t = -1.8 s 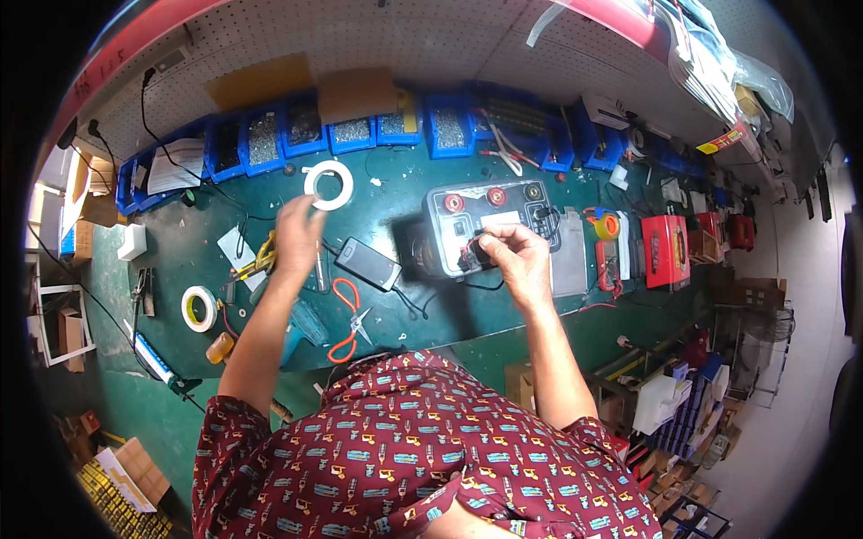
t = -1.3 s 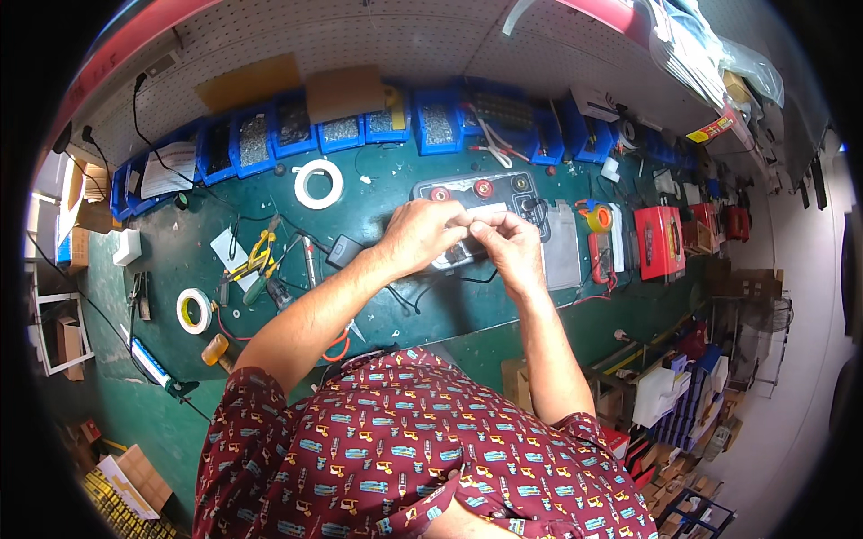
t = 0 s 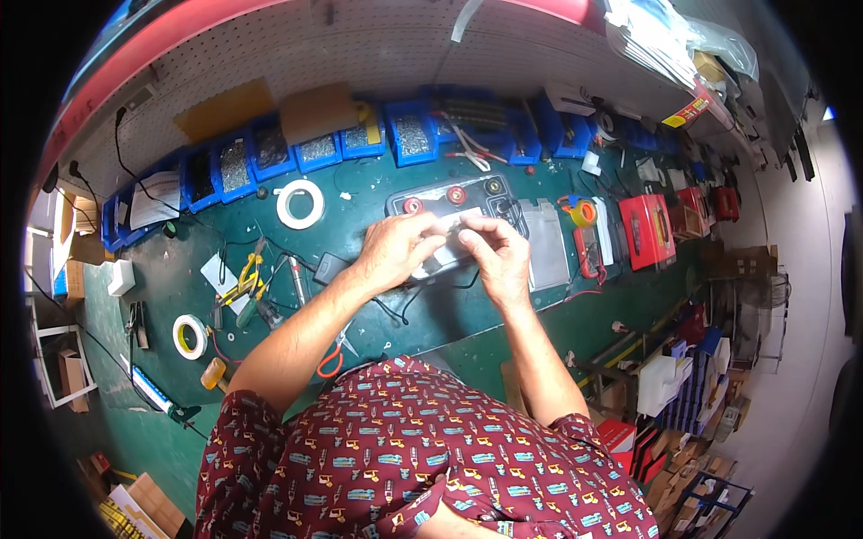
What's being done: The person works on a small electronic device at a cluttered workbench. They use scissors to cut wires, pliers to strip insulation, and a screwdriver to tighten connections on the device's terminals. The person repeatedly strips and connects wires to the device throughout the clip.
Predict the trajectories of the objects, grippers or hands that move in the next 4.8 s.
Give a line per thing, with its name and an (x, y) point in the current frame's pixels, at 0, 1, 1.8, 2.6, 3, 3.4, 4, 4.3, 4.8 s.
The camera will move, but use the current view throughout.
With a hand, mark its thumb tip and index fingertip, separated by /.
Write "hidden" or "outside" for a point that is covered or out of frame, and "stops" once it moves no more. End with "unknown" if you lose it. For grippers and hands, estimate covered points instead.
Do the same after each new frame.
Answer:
black cable with connector and red wire ends: (456, 233) (456, 235) (451, 239) (453, 233) (454, 232) (454, 232) (459, 245) (451, 262) (458, 258)
left hand: (436, 243)/(434, 235) (441, 242)/(440, 234) (440, 244)/(438, 238) (438, 242)/(436, 234) (440, 240)/(437, 233) (442, 237)/(440, 232) (429, 271)/(433, 254) (439, 267)/(442, 254) (320, 260)/(317, 253)
right hand: (463, 237)/(466, 223) (463, 244)/(467, 230) (456, 245)/(457, 234) (461, 239)/(462, 226) (460, 240)/(462, 227) (460, 240)/(460, 227) (472, 254)/(478, 228) (448, 276)/(455, 252) (462, 269)/(468, 253)

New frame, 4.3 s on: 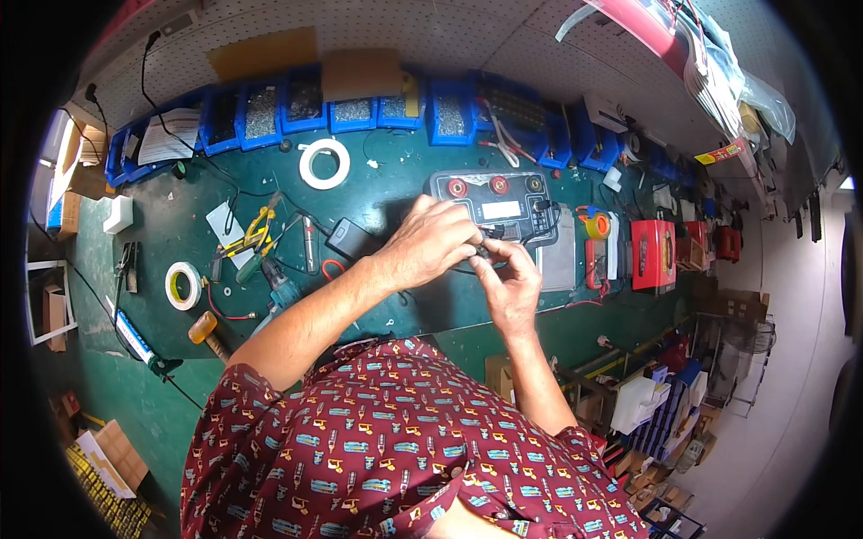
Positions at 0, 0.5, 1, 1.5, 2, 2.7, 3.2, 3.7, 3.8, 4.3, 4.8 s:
orange-handled scissors: (333, 271) (333, 271) (333, 271) (340, 299) (332, 308) (342, 320) (404, 304) (432, 305) (432, 305) (430, 300) (428, 299)
left hand: (471, 253)/(476, 240) (343, 224)/(341, 216) (333, 320)/(329, 310) (336, 327)/(345, 278) (337, 318)/(342, 285) (329, 327)/(339, 305) (420, 325)/(437, 290) (447, 325)/(460, 295) (446, 325)/(460, 297) (449, 317)/(464, 296) (439, 315)/(454, 291)

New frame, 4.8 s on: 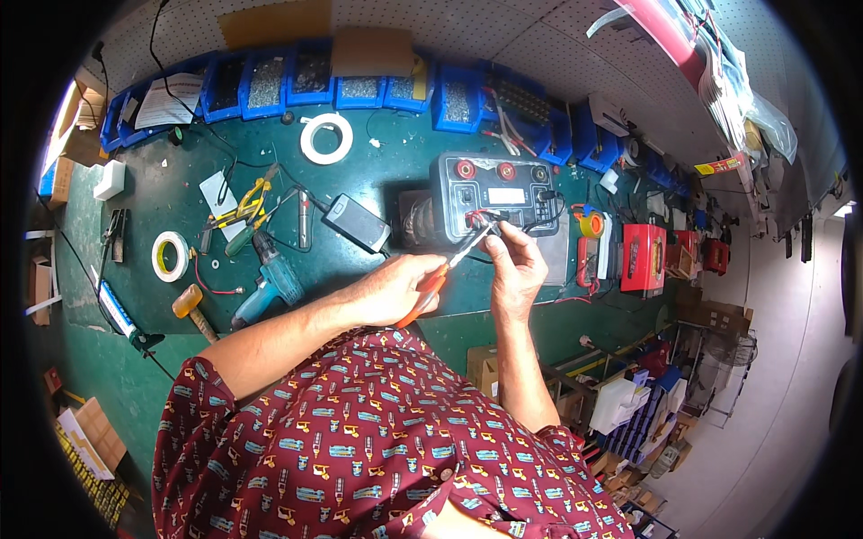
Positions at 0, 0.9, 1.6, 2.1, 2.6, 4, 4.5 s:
orange-handled scissors: (438, 275) (440, 275) (448, 283) (436, 270) (458, 287) (353, 299) (350, 298)
left hand: (436, 299)/(452, 275) (439, 292)/(437, 286) (450, 307)/(465, 281) (435, 296)/(455, 278) (463, 307)/(473, 281) (384, 279)/(381, 273) (479, 226)/(476, 216)

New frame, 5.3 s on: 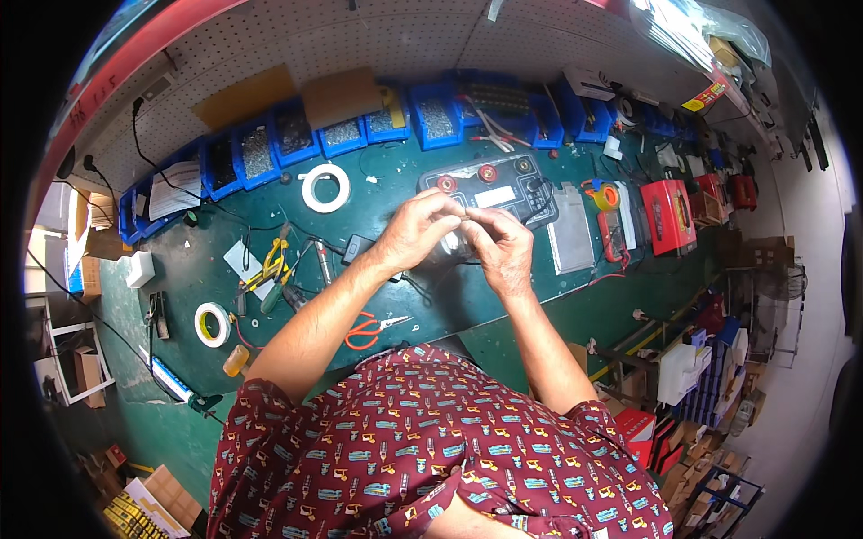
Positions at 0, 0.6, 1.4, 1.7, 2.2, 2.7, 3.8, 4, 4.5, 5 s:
yellow-handled pliers: (278, 252) (278, 252) (277, 251) (266, 252) (405, 232) (416, 231) stops
left hand: (457, 222)/(460, 214) (363, 336)/(364, 327) (290, 265)/(279, 257) (274, 259)/(271, 261) (391, 260)/(396, 234) (391, 258)/(403, 231) (388, 255)/(401, 231) (388, 254)/(401, 230) (386, 245)/(399, 227) (381, 250)/(399, 229)
right hand: (468, 227)/(469, 212) (468, 223)/(466, 215) (466, 226)/(464, 218) (462, 231)/(462, 220) stops

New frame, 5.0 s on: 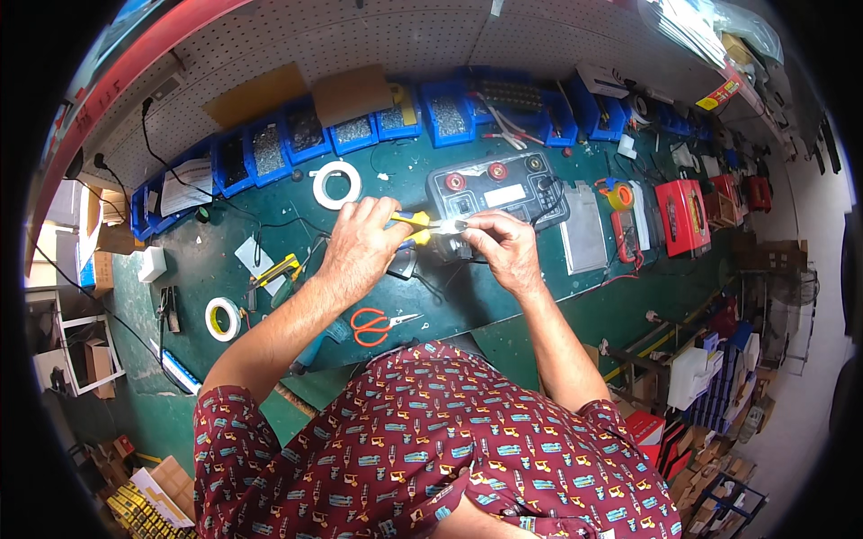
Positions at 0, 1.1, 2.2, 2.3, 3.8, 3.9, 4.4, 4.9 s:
yellow-handled pliers: (418, 228) (286, 307) stops
black cable with connector and red wire ends: (461, 225) (484, 232) (506, 222) (506, 220) (498, 220) stops
left hand: (389, 250)/(407, 229) (432, 254)/(434, 234) (479, 230)/(477, 224) stops
right hand: (467, 234)/(466, 225) (488, 239)/(492, 229) (519, 225)/(519, 216) (519, 225)/(519, 214) (508, 220)/(508, 214) stops

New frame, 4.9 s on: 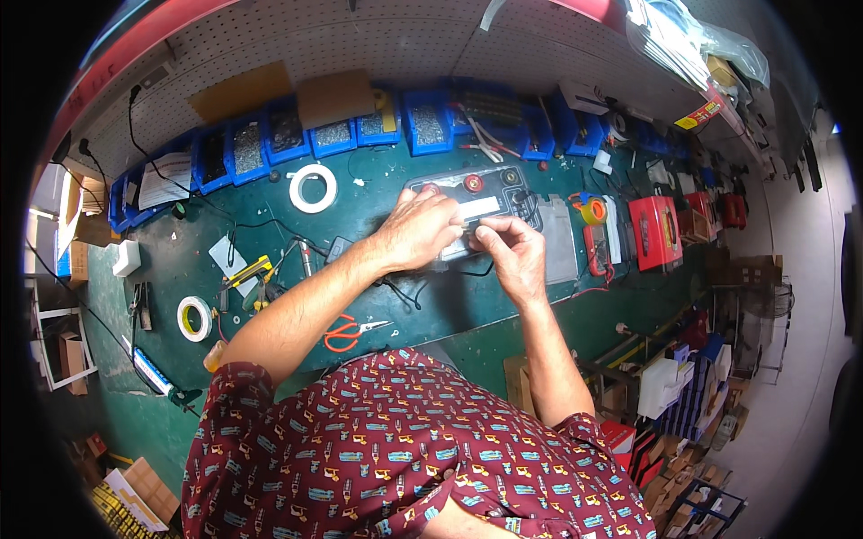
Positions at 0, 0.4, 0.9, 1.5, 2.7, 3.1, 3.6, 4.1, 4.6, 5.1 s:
orange-handled scissors: (353, 330) (353, 330) (353, 330) (353, 330) (353, 330) (353, 330) (358, 335) (401, 312) stops
black cable with connector and red wire ends: (472, 228) (471, 228) (466, 226) (470, 224) (453, 252) (467, 245) (463, 260) stops
left hand: (455, 233)/(452, 226) (455, 235)/(453, 227) (455, 235)/(450, 228) (453, 235)/(447, 226) (432, 267)/(441, 259) (343, 319)/(341, 309) (356, 345)/(350, 328) (405, 330)/(405, 323) (411, 333)/(408, 322) (404, 336)/(401, 328)
right hand: (481, 231)/(481, 225) (478, 233)/(479, 227) (471, 232)/(471, 227) (478, 228)/(478, 220) (453, 269)/(455, 250) (470, 262)/(481, 243) (469, 270)/(471, 258) stops

